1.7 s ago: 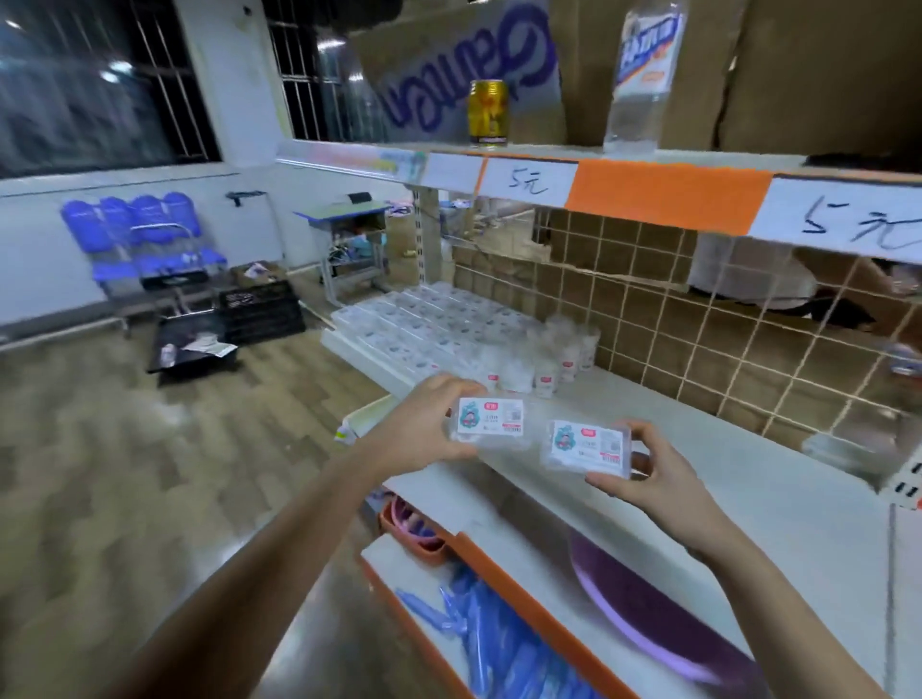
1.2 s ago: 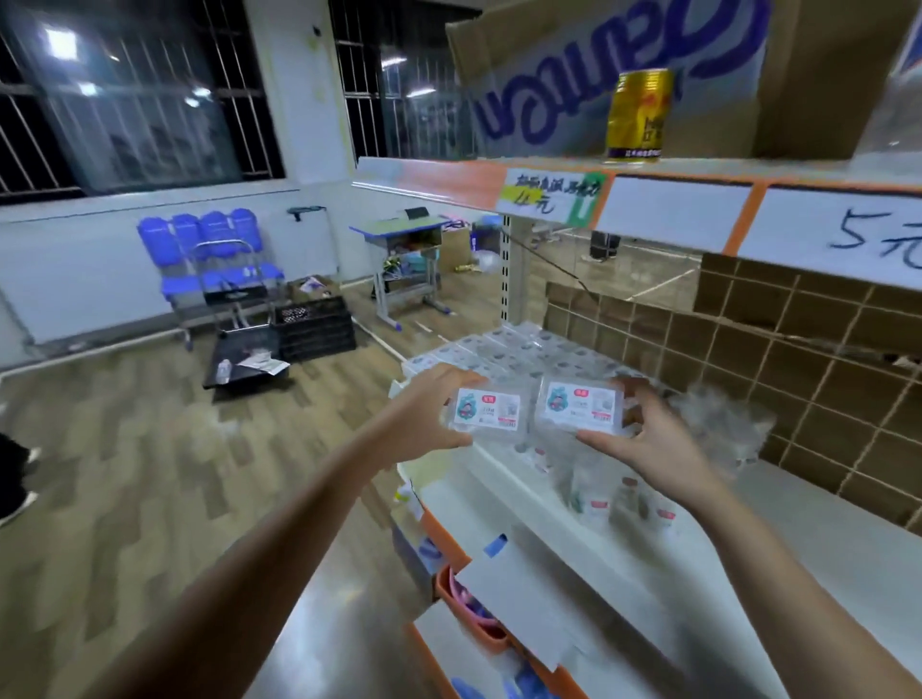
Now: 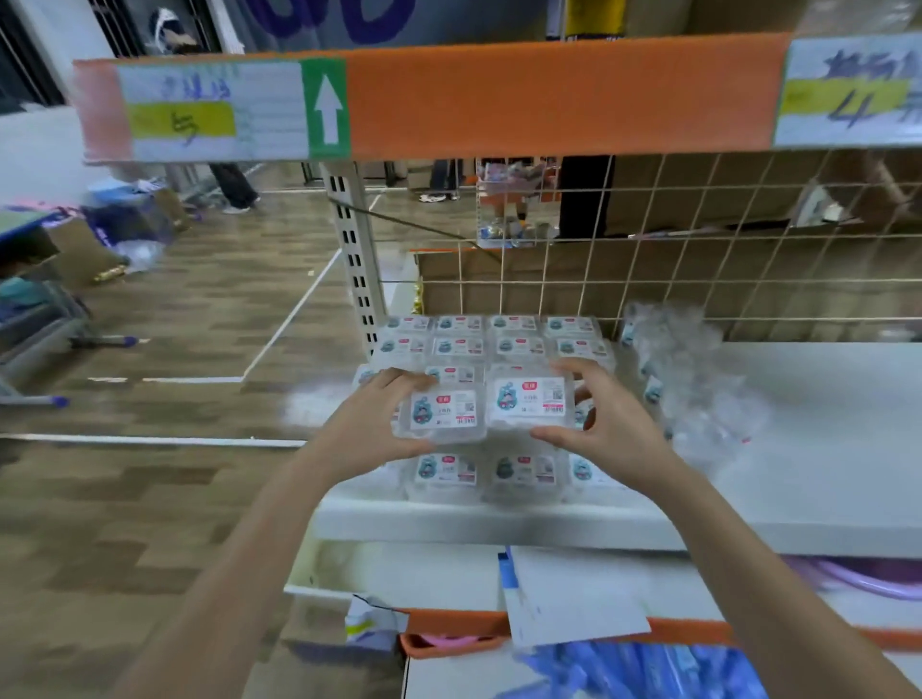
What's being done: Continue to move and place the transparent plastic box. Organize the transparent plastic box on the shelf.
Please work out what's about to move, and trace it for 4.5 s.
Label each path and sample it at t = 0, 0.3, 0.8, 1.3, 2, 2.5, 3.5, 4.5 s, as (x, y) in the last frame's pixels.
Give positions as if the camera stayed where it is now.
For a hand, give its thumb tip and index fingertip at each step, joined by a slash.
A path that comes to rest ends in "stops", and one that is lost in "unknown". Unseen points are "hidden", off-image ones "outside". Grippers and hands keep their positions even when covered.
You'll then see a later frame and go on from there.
clear rectangular plastic box with label: (442, 412) (447, 435) (451, 447) (453, 459) (449, 456) (439, 457) hidden hidden
clear rectangular plastic box with label: (529, 399) (537, 425) (547, 445) (544, 454) (534, 455) (520, 461) hidden hidden
left hand: (441, 447)/(436, 379) (440, 463)/(443, 398) (442, 473)/(447, 406) (448, 488)/(453, 415) (436, 491)/(438, 429) (429, 481)/(420, 439) (838, 400)/(816, 370) outside
right hand: (530, 428)/(550, 362) (539, 453)/(564, 386) (546, 473)/(573, 411) (541, 484)/(572, 419) (534, 483)/(558, 419) (524, 482)/(548, 427) (845, 412)/(850, 375) outside

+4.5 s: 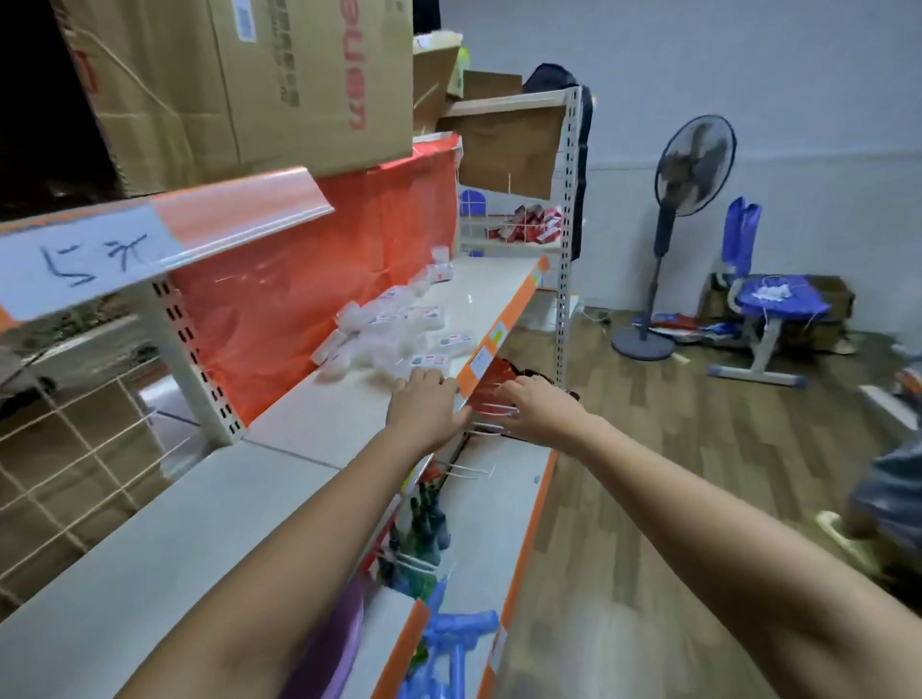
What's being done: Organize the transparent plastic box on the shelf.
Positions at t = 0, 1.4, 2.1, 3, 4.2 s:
clear round plastic container with label: hidden (432, 270) (423, 280) (448, 242) (434, 293)
clear round plastic container with label: hidden (449, 261) (436, 268) (466, 225) (459, 265)
left hand: (467, 403)/(453, 386) (432, 276)/(422, 274) (417, 289)/(413, 274) (442, 232)/(440, 230) (450, 266)/(425, 283)
right hand: (498, 417)/(502, 399) (473, 272)/(463, 266) (450, 275)/(438, 265) (467, 236)/(460, 239) (469, 269)/(443, 274)

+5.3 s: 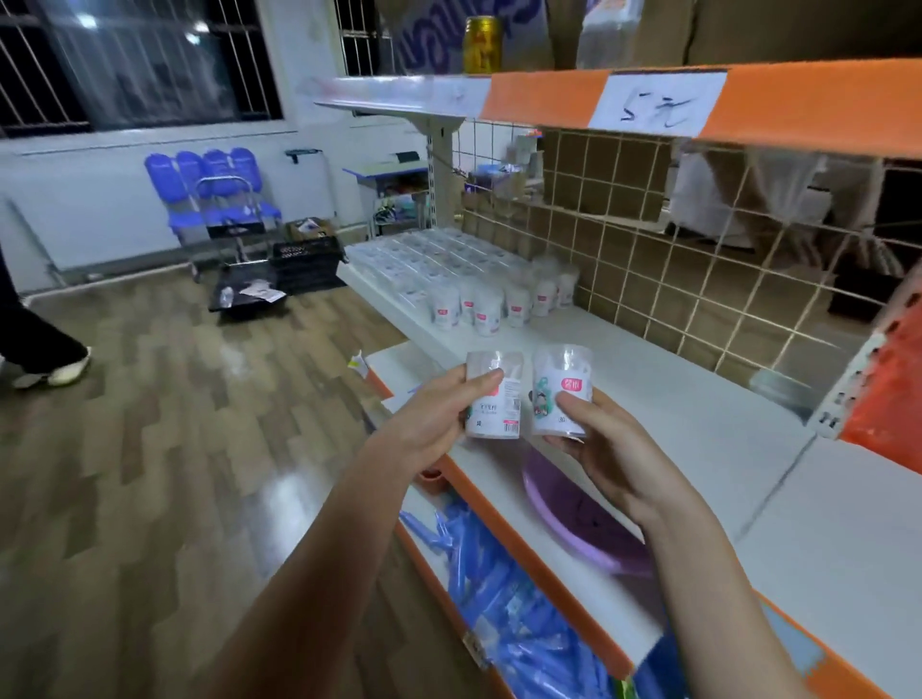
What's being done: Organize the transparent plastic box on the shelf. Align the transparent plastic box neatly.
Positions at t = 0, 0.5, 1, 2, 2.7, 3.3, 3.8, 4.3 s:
clear round plastic container with label: (494, 393) (466, 309) (463, 319) (470, 321) (465, 327) (465, 327) (465, 327) hidden
clear round plastic container with label: (560, 391) (506, 307) (499, 313) (483, 311) (563, 290) (589, 294) stops
left hand: (499, 380)/(513, 380) (463, 299)/(471, 278) (456, 319)/(472, 289) (454, 316)/(471, 302) (546, 261)/(554, 260) (554, 265)/(559, 263) (573, 271)/(581, 269) (702, 417)/(738, 401)
right hand: (557, 408)/(537, 388) (488, 316)/(503, 307) (487, 323)/(507, 316) (481, 322)/(496, 319) (556, 305)/(574, 294) (572, 308)/(606, 305) (589, 326)/(617, 313) (726, 451)/(780, 448)

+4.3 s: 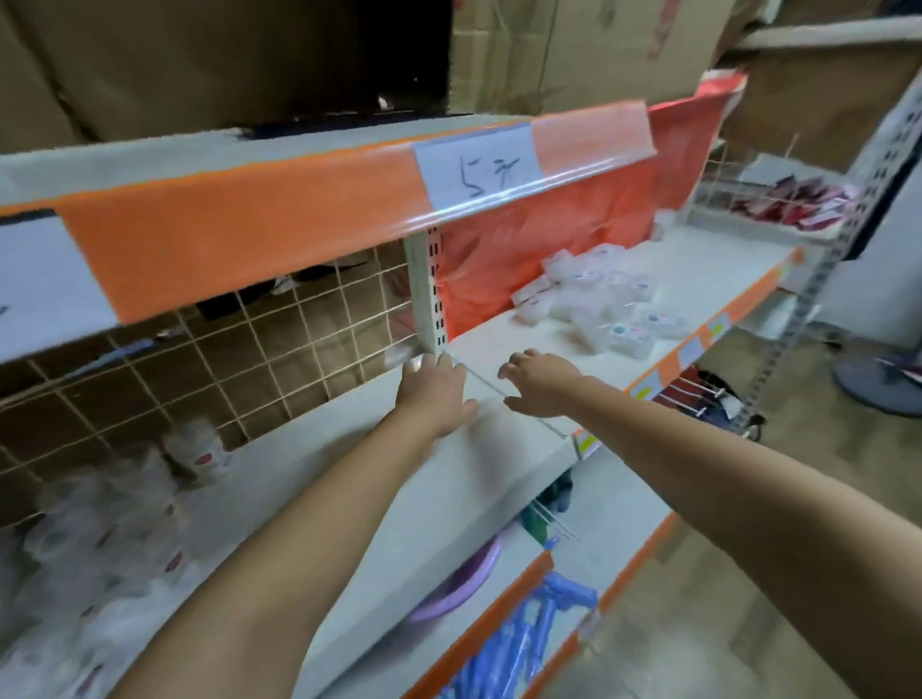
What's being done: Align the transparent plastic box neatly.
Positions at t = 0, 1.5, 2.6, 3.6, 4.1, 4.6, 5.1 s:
clear rectangular plastic box with label: hidden (623, 248) (637, 245) (671, 281) (701, 435) outside outside
clear rectangular plastic box with label: hidden (618, 304) (640, 280) (618, 282) (609, 390) (476, 598) outside
left hand: (477, 394)/(458, 368) (626, 251)/(605, 241) (651, 253)/(626, 231) (702, 285)/(655, 272) (738, 437)/(691, 431) outside outside
right hand: (501, 394)/(497, 366) (648, 291)/(630, 268) (686, 266)/(663, 245) (690, 271)/(646, 244) (719, 367)/(638, 344) (607, 595)/(506, 549) outside

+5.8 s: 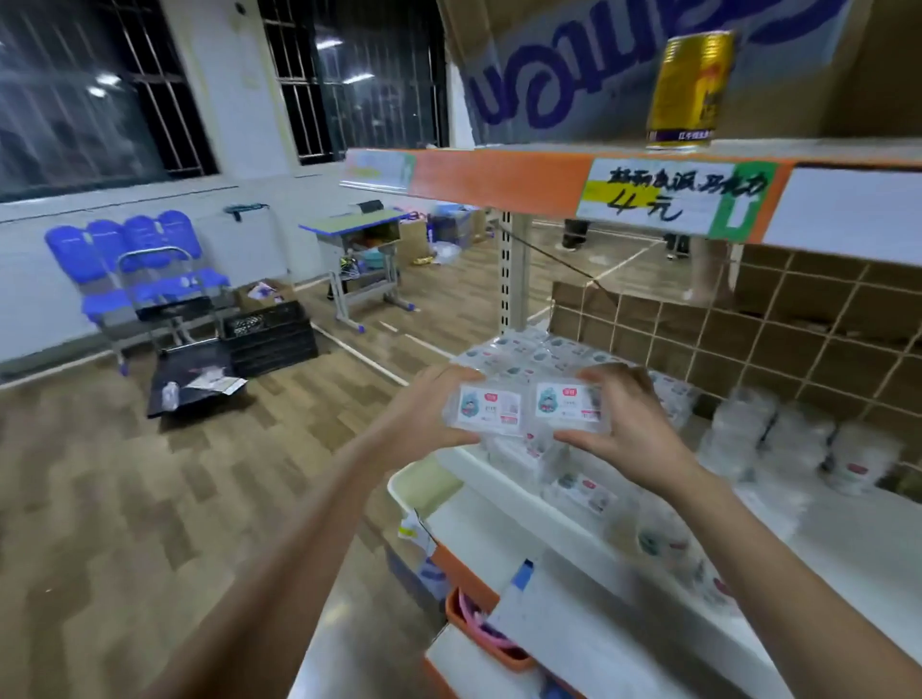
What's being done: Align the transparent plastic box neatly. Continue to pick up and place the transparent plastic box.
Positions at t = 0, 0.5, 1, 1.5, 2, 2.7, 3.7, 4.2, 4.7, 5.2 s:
clear rectangular plastic box with label: (487, 408) (522, 391) (542, 406) (529, 407) (528, 406) (646, 380) (667, 368) hidden hidden hidden
clear rectangular plastic box with label: (566, 404) (606, 414) (613, 460) (595, 481) (597, 489) (593, 492) (593, 492) hidden hidden hidden
left hand: (479, 435)/(481, 375) (515, 412)/(523, 362) (529, 425)/(543, 379) (515, 426)/(530, 380) (513, 423)/(533, 379) (628, 392)/(649, 353) (679, 370)/(690, 351) outside unknown
right hand: (550, 432)/(575, 372) (579, 428)/(614, 379) (578, 460)/(619, 411) (550, 473)/(597, 438) (546, 478)/(606, 448) (704, 401)/(721, 392) (739, 406)/(752, 402) outside unknown

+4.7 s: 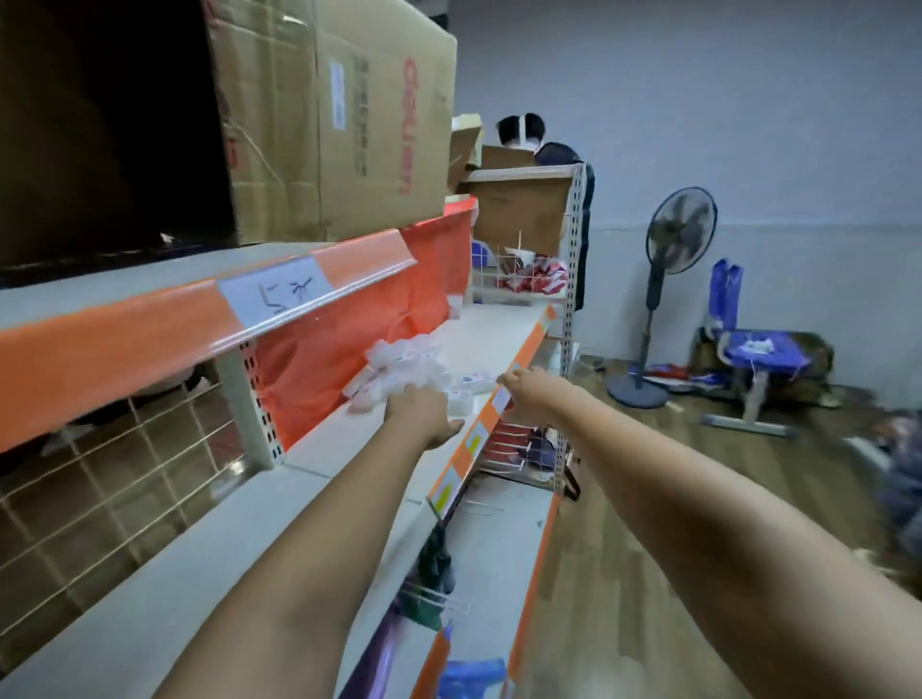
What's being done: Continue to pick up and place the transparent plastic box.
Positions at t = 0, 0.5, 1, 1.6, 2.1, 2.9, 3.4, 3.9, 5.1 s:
clear rectangular plastic box with label: hidden hidden (420, 342) (420, 342) (420, 342) (438, 337) (480, 315) (495, 320) (509, 424)
clear round plastic container with label: (455, 306) (455, 306) (455, 306) (455, 306) (454, 305) (471, 304) (498, 297) (508, 304) (501, 380)
left hand: (459, 420)/(435, 403) (505, 357)/(486, 350) (488, 317)/(474, 316) (450, 315)/(435, 317) (434, 342)/(415, 337) (450, 338)/(430, 328) (491, 321)/(476, 301) (504, 327)/(492, 304) (533, 428)/(498, 409)
right hand: (502, 412)/(500, 378) (536, 358)/(530, 338) (505, 317)/(500, 307) (470, 301)/(460, 295) (457, 304)/(449, 296) (473, 302)/(464, 292) (504, 290)/(486, 285) (518, 288)/(491, 304) (525, 365)/(487, 401)

